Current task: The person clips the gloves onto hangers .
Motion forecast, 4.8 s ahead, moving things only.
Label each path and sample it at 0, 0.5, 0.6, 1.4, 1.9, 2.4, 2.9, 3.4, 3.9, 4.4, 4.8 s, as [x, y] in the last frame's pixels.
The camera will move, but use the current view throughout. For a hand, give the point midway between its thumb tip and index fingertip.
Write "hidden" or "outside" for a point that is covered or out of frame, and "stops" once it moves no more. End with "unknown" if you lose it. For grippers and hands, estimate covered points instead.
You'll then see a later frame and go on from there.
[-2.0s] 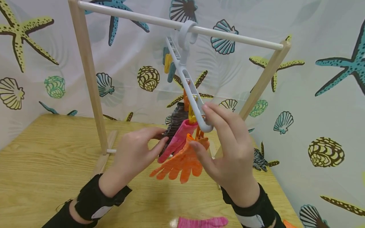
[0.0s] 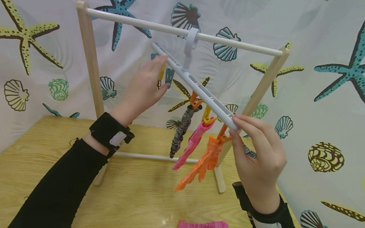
grey striped glove: [182, 130] [185, 130] [185, 130] [193, 129] [195, 116] [190, 117] [183, 104] [185, 105] [186, 107] [188, 109] [182, 103]
left hand: [170, 73] [174, 74] [172, 74] [160, 75] [159, 77] [163, 87] [171, 95] [175, 100] [168, 104] [167, 113] [170, 116]
right hand: [230, 122] [242, 118] [245, 117] [250, 108] [245, 109] [208, 111] [178, 90] [172, 88] [181, 91] [179, 93] [180, 99]

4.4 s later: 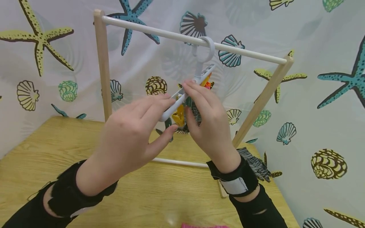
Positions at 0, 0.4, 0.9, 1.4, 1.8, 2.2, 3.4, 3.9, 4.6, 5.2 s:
grey striped glove: [194, 111] [190, 106] [183, 98] stops
left hand: [175, 115] [178, 117] [180, 133] [190, 133] [195, 136] [197, 139] stops
right hand: [186, 97] [188, 102] [191, 105] [193, 106] [194, 107] [197, 108] [215, 156] [212, 180] [201, 214] [198, 224]

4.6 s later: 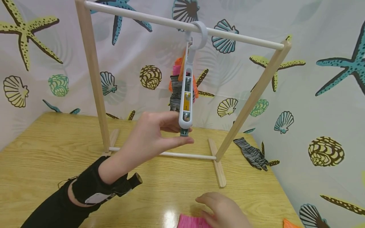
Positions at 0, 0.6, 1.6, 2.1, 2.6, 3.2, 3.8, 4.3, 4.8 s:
pink glove: [194, 222] [193, 223] [191, 221] [191, 220] [195, 218] [201, 210] [199, 183] [199, 167] [200, 161]
right hand: [198, 202] [195, 211] [195, 216] [197, 214] [199, 206] [201, 192] [200, 171] [198, 159] [200, 154]

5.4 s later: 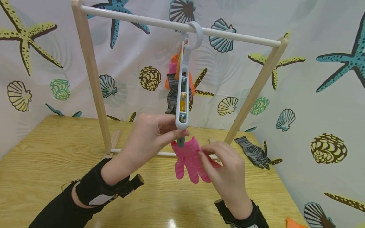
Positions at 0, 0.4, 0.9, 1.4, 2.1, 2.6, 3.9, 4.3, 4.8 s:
pink glove: [190, 158] [188, 159] [187, 159] [186, 159] [183, 160] [184, 160] [182, 159] [180, 159] [180, 156]
left hand: [188, 131] [189, 131] [189, 130] [188, 132] [180, 129] [178, 109] [188, 110] [186, 113] [186, 114]
right hand: [199, 150] [198, 151] [198, 148] [196, 150] [196, 150] [197, 151] [192, 152] [193, 154] [199, 152]

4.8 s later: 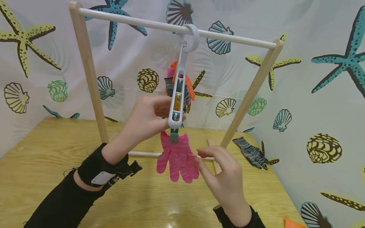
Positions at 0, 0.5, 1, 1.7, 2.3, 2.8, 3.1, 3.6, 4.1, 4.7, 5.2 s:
grey striped glove: [251, 153] [251, 153] [251, 153] [251, 153] [241, 146] [243, 147] [241, 148] [240, 149] [242, 151] [243, 154] [243, 161]
right hand: [197, 153] [217, 147] [230, 144] [240, 146] [245, 151] [244, 154] [244, 157] [245, 156] [248, 157] [251, 159] [255, 159]

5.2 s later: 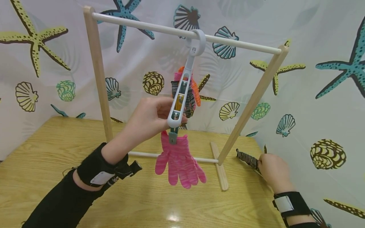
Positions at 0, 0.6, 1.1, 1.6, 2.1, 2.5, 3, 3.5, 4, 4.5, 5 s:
grey striped glove: [250, 161] [249, 167] [246, 167] [237, 167] [228, 163] [223, 157] [213, 151] [210, 148] [207, 141] [208, 138] [207, 136]
right hand: [258, 163] [256, 162] [255, 163] [246, 160] [239, 156] [234, 150] [227, 145] [223, 141] [220, 135] [222, 131] [223, 128]

